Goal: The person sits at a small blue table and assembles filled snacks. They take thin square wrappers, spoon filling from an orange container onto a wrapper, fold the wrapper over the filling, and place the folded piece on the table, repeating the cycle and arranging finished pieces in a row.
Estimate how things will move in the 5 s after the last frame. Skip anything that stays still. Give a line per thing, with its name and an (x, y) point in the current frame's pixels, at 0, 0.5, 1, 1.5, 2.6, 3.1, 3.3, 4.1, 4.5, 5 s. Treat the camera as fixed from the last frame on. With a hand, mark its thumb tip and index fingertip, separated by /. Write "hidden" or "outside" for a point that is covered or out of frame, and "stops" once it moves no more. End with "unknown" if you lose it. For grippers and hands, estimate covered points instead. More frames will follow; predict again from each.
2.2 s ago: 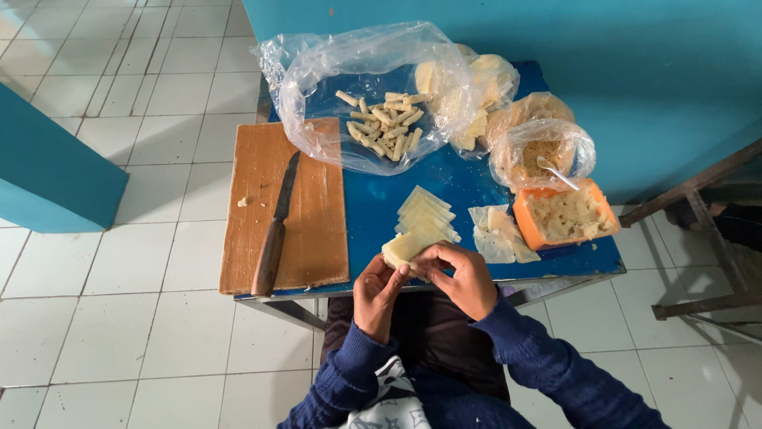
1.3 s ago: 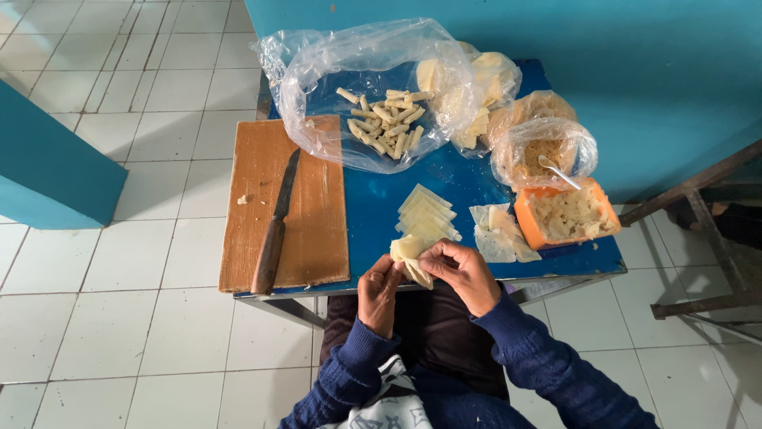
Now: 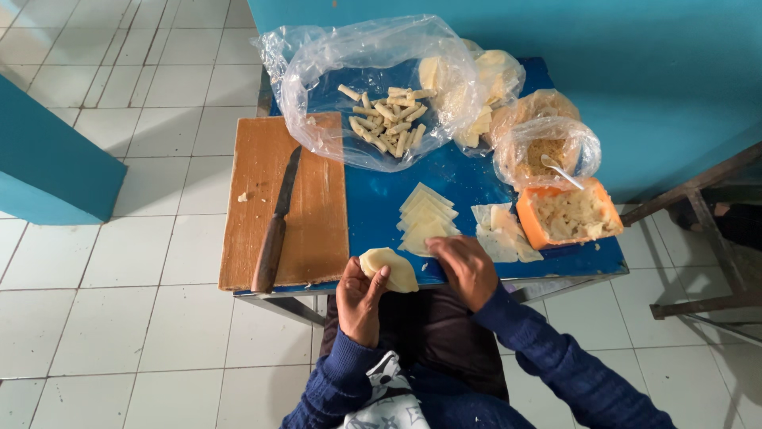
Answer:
stack of pale yellow wrappers: (389, 268) (402, 266) (401, 267) (413, 270) (397, 266) (411, 268) (403, 270) (328, 240) (325, 240) (321, 243)
thin pale wrapper: hidden hidden hidden hidden hidden (443, 250) (460, 247) (429, 267) stops
left hand: (386, 268)/(381, 261) (397, 262)/(392, 265) (400, 266)/(393, 266) (420, 264)/(405, 267) (376, 264)/(383, 269) (389, 266)/(394, 273) (384, 267)/(384, 274) (316, 242)/(290, 208) (330, 246)/(321, 233) (402, 291)/(398, 285)
right hand: (438, 253)/(433, 248) (427, 272)/(428, 257) (451, 249)/(449, 242) (432, 267)/(428, 263) (434, 281)/(431, 264) (457, 249)/(449, 247) (475, 242)/(468, 237) (438, 289)/(427, 274) (566, 241)/(552, 225) (495, 240)/(500, 235)

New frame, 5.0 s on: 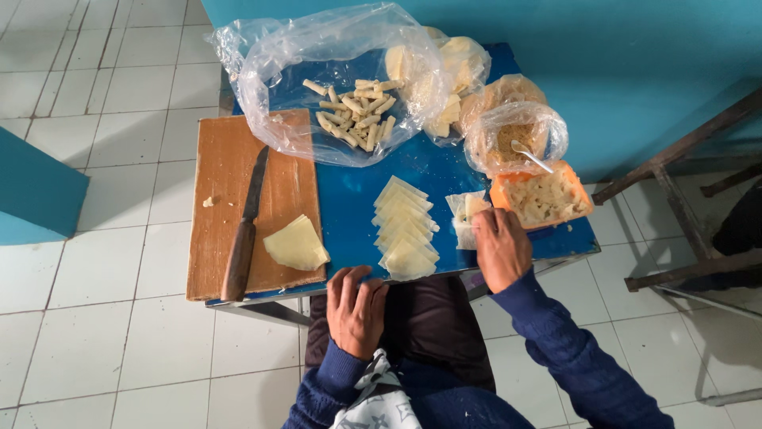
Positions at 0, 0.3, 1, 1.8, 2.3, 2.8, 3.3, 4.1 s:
small torn wrapper scrap: (468, 235) (463, 236) (459, 255) (462, 265) (397, 266) stops
left hand: (384, 286)/(379, 280) (447, 256)/(428, 228) (459, 236)/(456, 242) (421, 233)/(440, 215) (381, 282)/(387, 264) (400, 293)/(401, 270) stops
right hand: (473, 227)/(477, 222) (476, 228)/(471, 217) (468, 263)/(468, 221) (466, 268)/(468, 241) (409, 265)/(412, 228) (475, 240)/(469, 217) (533, 241)/(538, 216) (527, 236)/(533, 221)

